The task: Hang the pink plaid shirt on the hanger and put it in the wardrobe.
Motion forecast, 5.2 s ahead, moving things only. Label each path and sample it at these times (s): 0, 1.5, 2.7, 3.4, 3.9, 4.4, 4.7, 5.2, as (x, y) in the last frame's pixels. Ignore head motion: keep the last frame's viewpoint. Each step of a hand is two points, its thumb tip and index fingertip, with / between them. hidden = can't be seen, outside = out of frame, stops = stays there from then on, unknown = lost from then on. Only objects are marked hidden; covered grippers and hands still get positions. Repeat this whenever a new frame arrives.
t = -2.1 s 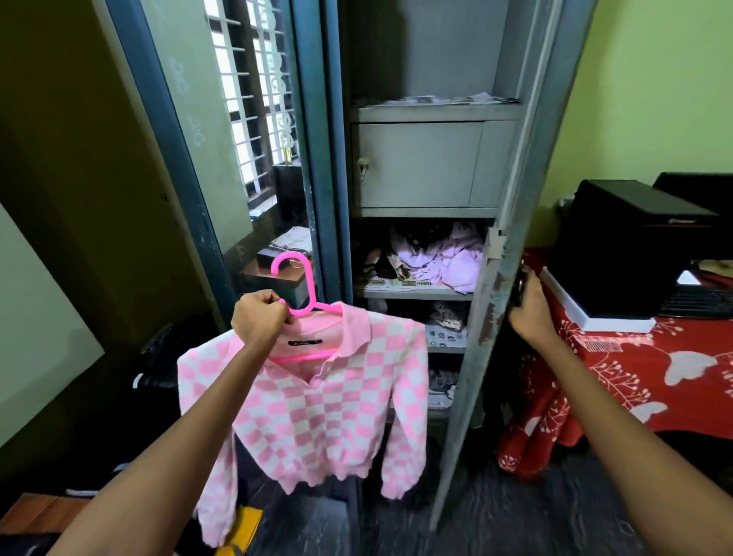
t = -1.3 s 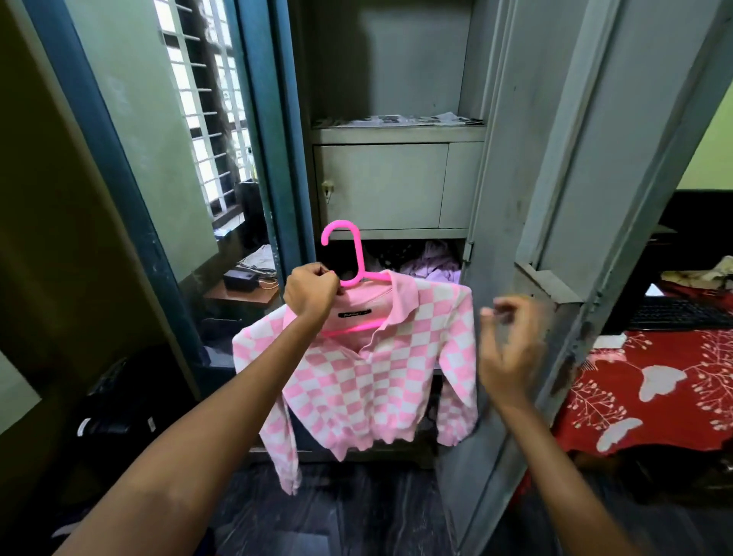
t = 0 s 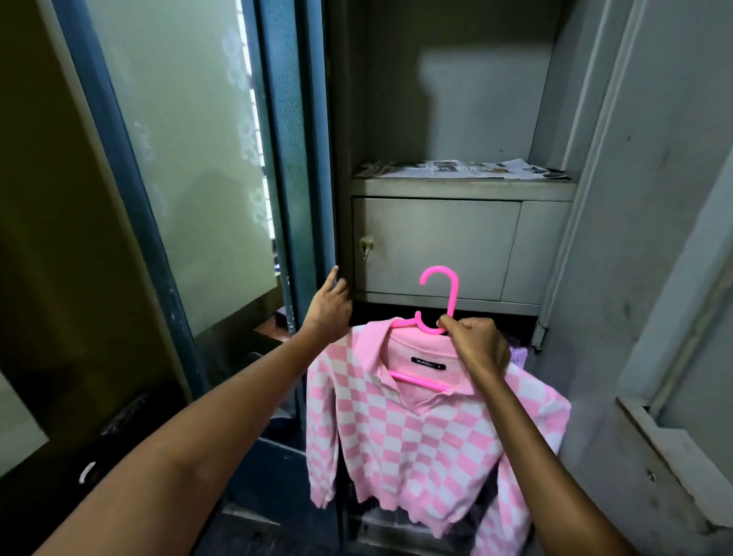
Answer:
pink and white checkered shirt: (421, 441) (226, 499) (246, 472) (263, 468) (310, 433) (363, 391) (395, 348) (445, 280)
pink plastic hanger: (444, 324) (191, 358) (213, 352) (229, 347) (304, 307) (369, 269) (408, 204) (481, 103)
mirrored metal wardrobe door: (212, 229) outside outside outside outside stops
left hand: (351, 310)/(342, 300) outside outside (46, 369)/outside (282, 316)/(282, 310) (336, 275)/(337, 266) (377, 207)/(376, 200) (427, 124)/(433, 98)
right hand: (441, 315)/(452, 341) (179, 346)/(228, 361) (207, 339)/(252, 349) (222, 335)/(263, 348) (298, 294)/(330, 312) (423, 304)/(419, 299) (469, 238)/(480, 237) (548, 146)/(559, 135)

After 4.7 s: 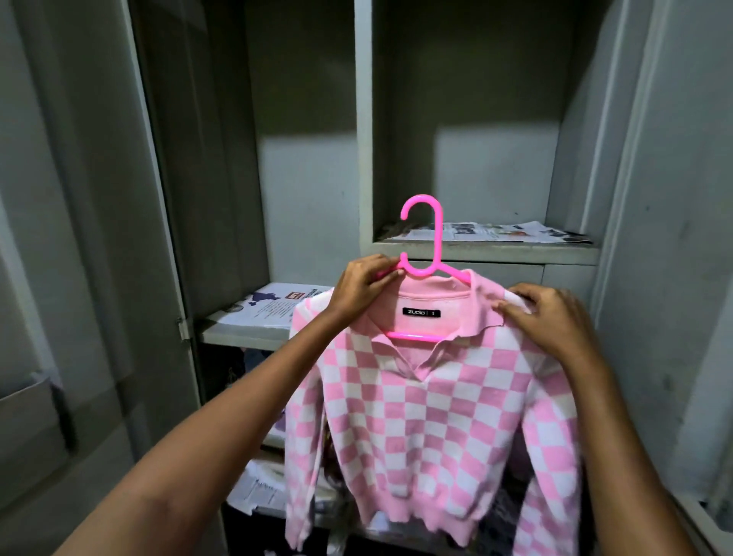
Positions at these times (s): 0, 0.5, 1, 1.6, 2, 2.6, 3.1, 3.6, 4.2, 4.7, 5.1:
pink and white checkered shirt: (421, 418) (470, 344) (473, 231) (487, 146) (499, 88) (492, 91) (498, 107) (507, 92) (578, 83) (571, 86) (517, 86)
pink plastic hanger: (432, 268) (496, 175) (491, 49) outside outside outside outside outside outside outside outside
left hand: (401, 272)/(399, 264) (448, 195)/(453, 173) (421, 172)/(402, 144) (415, 75)/(394, 26) (402, 64)/(374, 8) (403, 72)/(371, 17) (404, 71)/(372, 18) (404, 73)/(370, 20) (404, 73)/(371, 23) (405, 71)/(373, 27) (420, 86)/(398, 65)
right hand: (495, 303)/(506, 302) (571, 218)/(580, 208) (583, 67)/(590, 58) outside outside outside outside outside outside outside (506, 167)/(513, 163)

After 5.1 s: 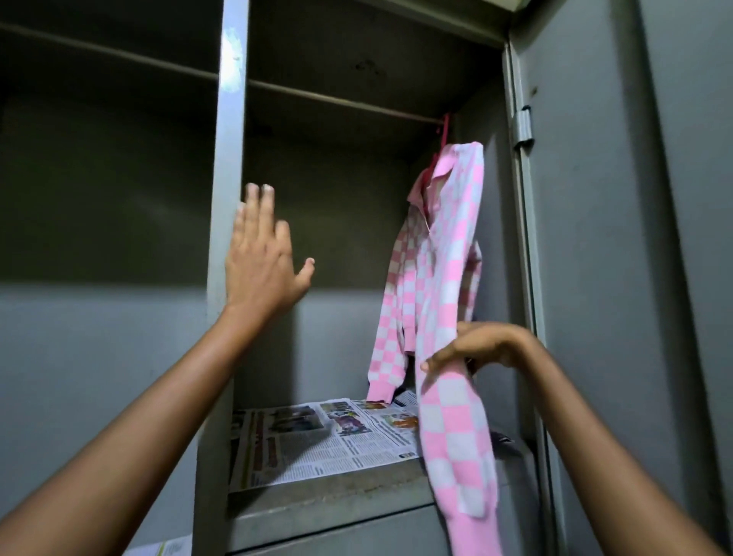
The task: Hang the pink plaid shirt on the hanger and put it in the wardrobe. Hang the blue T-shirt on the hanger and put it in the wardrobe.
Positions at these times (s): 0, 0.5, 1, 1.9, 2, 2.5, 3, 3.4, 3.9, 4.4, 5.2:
pink and white checkered shirt: (438, 275) (455, 251) (454, 266) (457, 269) (457, 269) (457, 269) hidden hidden hidden hidden hidden
left hand: (307, 255)/(275, 226) (399, 397)/(381, 381) (389, 396)/(349, 375) (421, 433)/(386, 414) (423, 433)/(394, 407) outside unknown
right hand: (425, 362)/(427, 355) (416, 318)/(413, 319) (446, 377)/(476, 372) (432, 414)/(439, 411) (435, 418)/(440, 412) outside unknown

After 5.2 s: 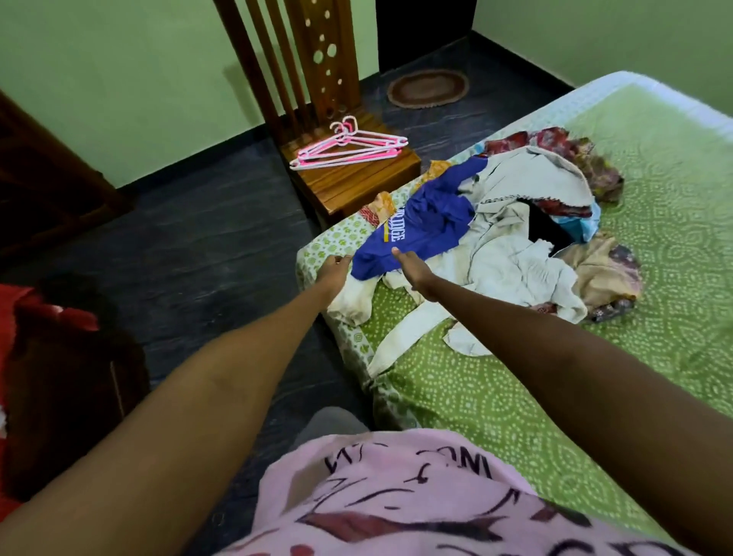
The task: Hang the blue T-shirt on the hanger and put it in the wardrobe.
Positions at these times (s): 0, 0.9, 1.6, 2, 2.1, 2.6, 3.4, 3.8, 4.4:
blue Cambridge T-shirt: (421, 224) (421, 224) (414, 214) (412, 215) (415, 211) (432, 192) (470, 138) (466, 150) (408, 236)
left hand: (347, 257)/(343, 265) (392, 211)/(393, 212) (389, 216)/(393, 217) (405, 181)/(396, 178) (395, 172)/(390, 164) (431, 109)/(425, 112) (437, 83)/(452, 63) (434, 72)/(435, 74) (394, 152)/(383, 162)
right hand: (393, 248)/(397, 269) (419, 221)/(424, 213) (390, 223)/(390, 214) (427, 223)/(438, 231) (443, 198)/(450, 209) (479, 202)/(497, 198) (534, 80)/(528, 88) (506, 116)/(513, 119) (458, 211)/(467, 220)

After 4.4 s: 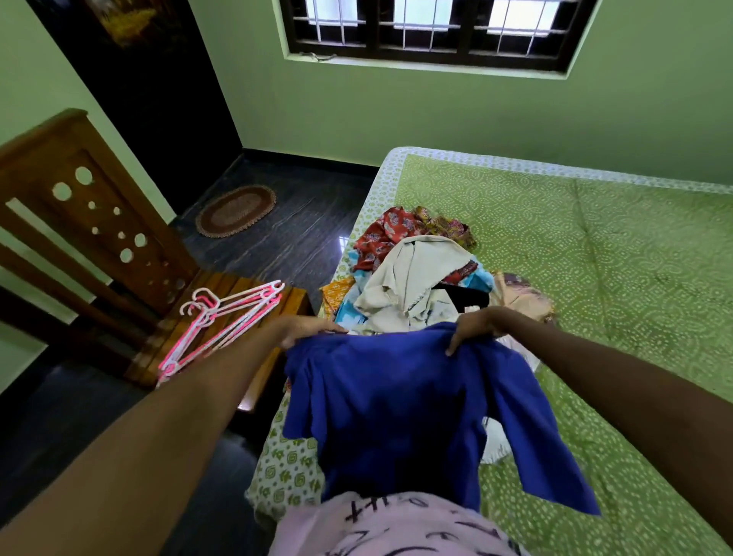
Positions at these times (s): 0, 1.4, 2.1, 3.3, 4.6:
blue Cambridge T-shirt: (403, 407) (388, 401) (386, 420) (390, 428) (385, 437)
left hand: (345, 341)/(337, 357) (343, 397)/(315, 404) (331, 405)/(318, 408) (376, 445)/(369, 422) (284, 410)/(272, 401)
right hand: (454, 363)/(458, 361) (436, 399)/(450, 404) (457, 394)/(465, 389) (470, 418)/(482, 414) (318, 397)/(319, 397)

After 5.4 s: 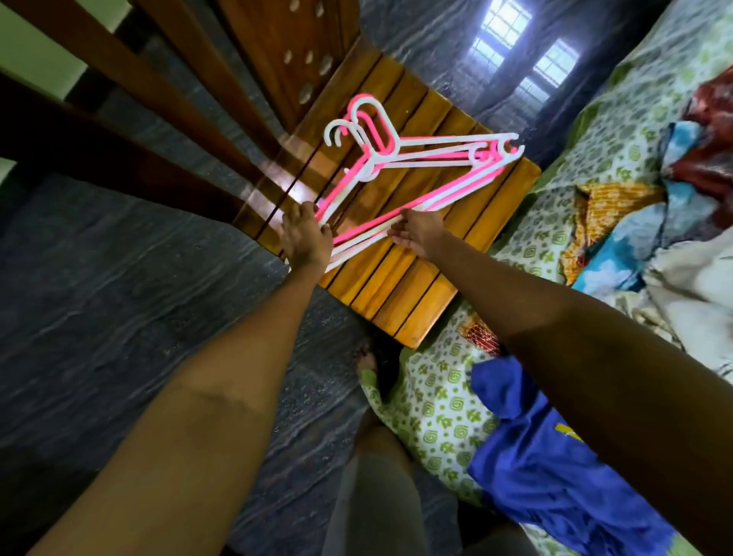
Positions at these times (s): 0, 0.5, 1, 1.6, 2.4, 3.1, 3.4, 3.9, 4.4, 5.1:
blue Cambridge T-shirt: (555, 470) (555, 470) (555, 470) (555, 470) (584, 441) (607, 460) (616, 463) (636, 475) (660, 492) (664, 493)
white plastic hanger: (387, 163) (414, 144) (519, 239) outside outside (713, 388) (683, 379) (661, 357) (641, 358) (664, 361)
left hand: (323, 223)/(310, 208) (336, 219)/(322, 216) (431, 289)/(408, 329) (675, 431)/(644, 441) (635, 358)/(625, 346) (656, 389)/(669, 365) (656, 383)/(663, 356) (687, 387)/(678, 356) outside/(721, 400) outside
right hand: (402, 214)/(397, 220) (420, 212)/(414, 217) (537, 290)/(624, 281) outside outside outside (724, 403)/(724, 398) outside outside (713, 417)/(714, 429)

